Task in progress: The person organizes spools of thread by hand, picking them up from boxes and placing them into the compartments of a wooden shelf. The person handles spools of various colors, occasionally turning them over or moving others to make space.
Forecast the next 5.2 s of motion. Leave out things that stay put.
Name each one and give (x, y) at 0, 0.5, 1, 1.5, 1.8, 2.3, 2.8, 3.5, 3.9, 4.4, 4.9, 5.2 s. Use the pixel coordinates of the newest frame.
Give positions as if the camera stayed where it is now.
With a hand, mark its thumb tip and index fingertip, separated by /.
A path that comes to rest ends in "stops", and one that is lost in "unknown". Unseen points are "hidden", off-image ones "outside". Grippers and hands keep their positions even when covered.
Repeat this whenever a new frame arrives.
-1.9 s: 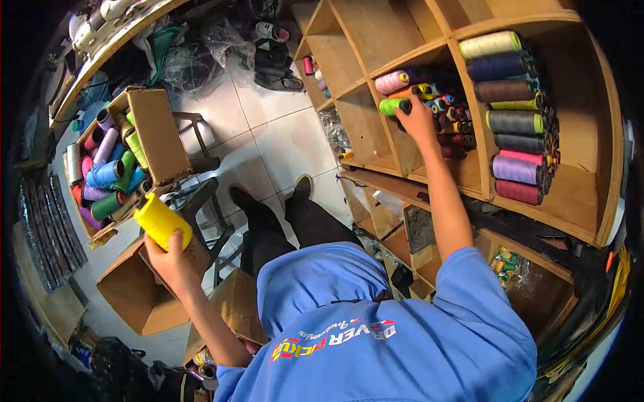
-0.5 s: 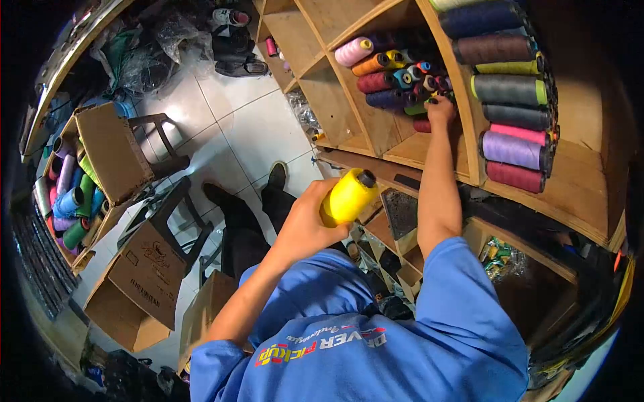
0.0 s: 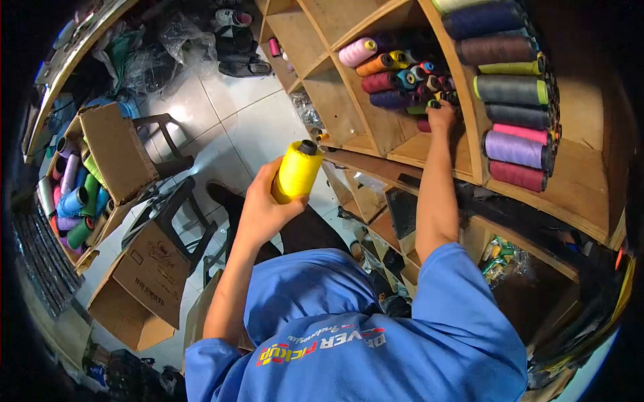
yellow thread spool with black core: (298, 172) (359, 164) (426, 129) (422, 124) (412, 122) (420, 125) stops
tan thread spool: hidden hidden hidden hidden hidden (150, 279) (150, 279) (153, 267) (145, 276) (108, 325) (199, 269) (385, 156)
yellow thread spool with blue core: hidden hidden hidden hidden hidden (121, 316) hidden hidden hidden (108, 318) (182, 265) (238, 217)
left hand: (304, 200)/(290, 161) (347, 188)/(352, 149) (348, 188)/(344, 138) (305, 179)/(293, 134) (251, 190)/(251, 162) (112, 314)/(109, 308) (150, 280)/(139, 272) (158, 281)/(140, 265) (154, 284)/(133, 270) (107, 335)/(95, 301) (182, 279)/(181, 207) (227, 195)/(229, 173)
right hand: (425, 106)/(438, 100) (371, 166)/(367, 145) (425, 129)/(435, 127) (422, 128)/(437, 123) (409, 133)/(413, 126) (252, 177)/(250, 169) (263, 181)/(261, 166) (247, 187)/(250, 166) (235, 185)/(233, 166) (119, 321)/(107, 296) (171, 267)/(162, 234) (394, 150)/(406, 138)

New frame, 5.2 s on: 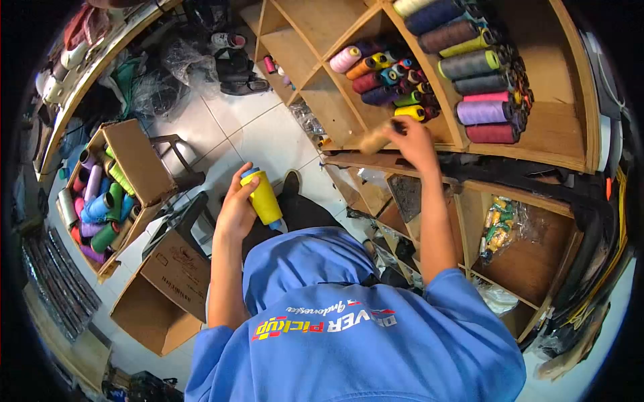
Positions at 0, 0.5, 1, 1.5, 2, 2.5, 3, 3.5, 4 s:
tan thread spool: (378, 138) (369, 132) (401, 127) stops
yellow thread spool with blue core: (263, 198) (274, 195) (253, 197) (237, 200) (326, 157) (403, 115) (397, 107) stops
left hand: (253, 179)/(252, 164) (291, 184)/(274, 161) (265, 182)/(250, 166) (244, 182)/(230, 168) (311, 134)/(319, 134) (281, 157)/(274, 153) (220, 194)/(216, 189) (203, 229)/(191, 218) (141, 294)/(141, 293)
right hand: (384, 130)/(393, 121) (392, 120)/(382, 114) (407, 121)/(416, 118) (412, 122)/(417, 118) (339, 178)/(343, 157) (407, 114)/(416, 108) (403, 107)/(412, 97) (377, 124)/(378, 123) (245, 203)/(245, 196)

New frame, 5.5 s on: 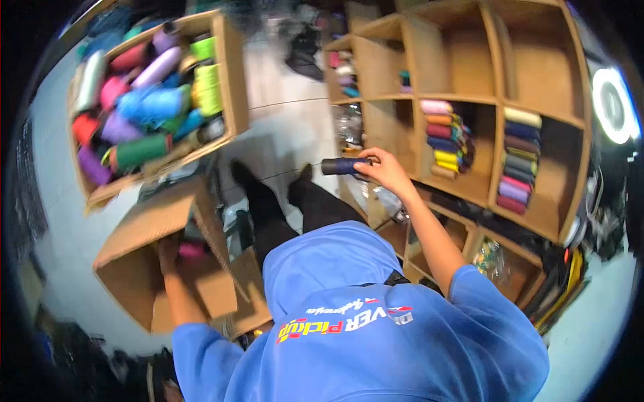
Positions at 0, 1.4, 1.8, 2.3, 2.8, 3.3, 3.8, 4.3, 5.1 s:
navy thread spool: (345, 166) hidden (436, 123) stops
tan thread spool: hidden (196, 240) (339, 200) (434, 178) (432, 139) stops
left hand: (177, 234)/(172, 221) (213, 243)/(191, 253) (374, 219)/(357, 199) (437, 196)/(441, 164) (375, 189)/(370, 154) (362, 187)/(356, 157) (141, 289)/(140, 281) (195, 228)/(184, 222) (192, 227)/(183, 234)
right hand: (358, 165)/(361, 160) (437, 131)/(443, 122) (417, 207)/(413, 187) (457, 192)/(457, 181) (442, 144)/(449, 138) (442, 143)/(455, 136) (332, 197)/(326, 187) (335, 174)/(333, 163) (336, 180)/(335, 167)

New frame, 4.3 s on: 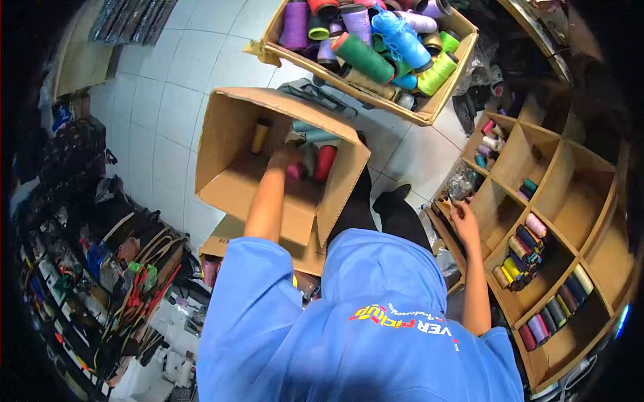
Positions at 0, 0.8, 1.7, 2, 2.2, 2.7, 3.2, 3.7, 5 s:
pale gray-green thread spool: (308, 159) (305, 159) (505, 281) (515, 291) (512, 282) (513, 269) (506, 277) (498, 275) (498, 276)
pink thread spool: (294, 171) (292, 173) (489, 295) (484, 288) (482, 282) (472, 270) (469, 265) (471, 262) (508, 269)
left hand: (305, 153)/(297, 140) (306, 150)/(289, 148) (492, 253)/(485, 248) (484, 265)/(478, 260) (481, 258)/(476, 253) (471, 246)/(466, 241) (471, 245)/(467, 239) (475, 243)/(471, 239) (476, 238)/(466, 219)
right hand: (451, 213)/(454, 203) (448, 217)/(453, 207) (493, 287)/(507, 275) (509, 292)/(515, 289) (509, 281)/(517, 281) (512, 269)/(520, 267) (506, 277)/(513, 276) (498, 278)/(509, 277) (507, 274)/(514, 273)

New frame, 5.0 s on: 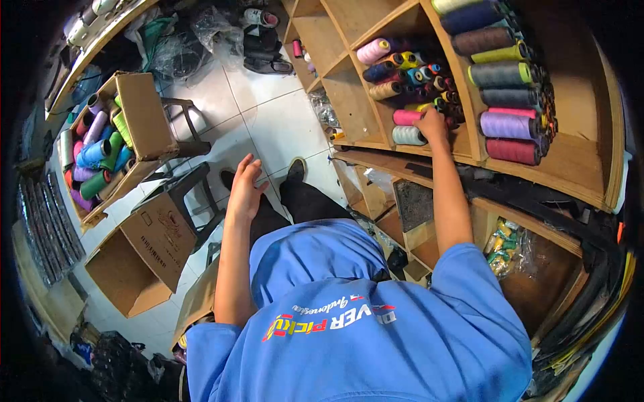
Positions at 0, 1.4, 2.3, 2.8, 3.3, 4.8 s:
pale blue thread spool: hidden hidden (116, 263) (291, 147) (405, 110) (397, 107)
pale blue thread spool: hidden hidden (135, 247) (276, 169) (263, 170) (364, 149)
left hand: (257, 160)/(253, 154) (164, 214)/(156, 208) (117, 270)/(119, 235) (278, 172)/(283, 140) (278, 164)/(273, 151) (354, 138)/(361, 145)
right hand: (413, 123)/(423, 111) (290, 169)/(290, 154) (160, 273)/(140, 230) (311, 188)/(318, 153) (410, 114)/(418, 102) (374, 164)/(388, 146)

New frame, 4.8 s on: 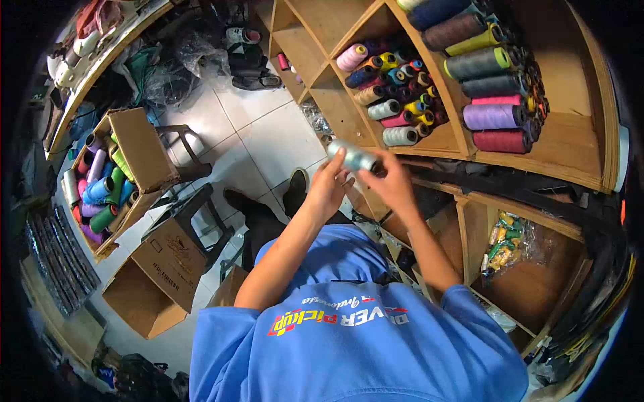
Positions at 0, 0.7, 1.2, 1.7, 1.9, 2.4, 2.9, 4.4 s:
pale blue thread spool: (353, 158) (386, 128) stops
left hand: (338, 150)/(347, 155) (381, 145)/(369, 127) (375, 146)/(369, 130) (358, 147)/(349, 134) (307, 162)/(303, 143) (116, 287)/(116, 284) (165, 264)/(161, 264) (186, 248)/(180, 244)
right hand: (360, 173)/(374, 153) (385, 132)/(397, 118) (387, 131)/(397, 117) (384, 127)/(398, 112) (356, 142)/(356, 127) (248, 190)/(243, 181) (248, 182)/(246, 172) (256, 187)/(258, 173)

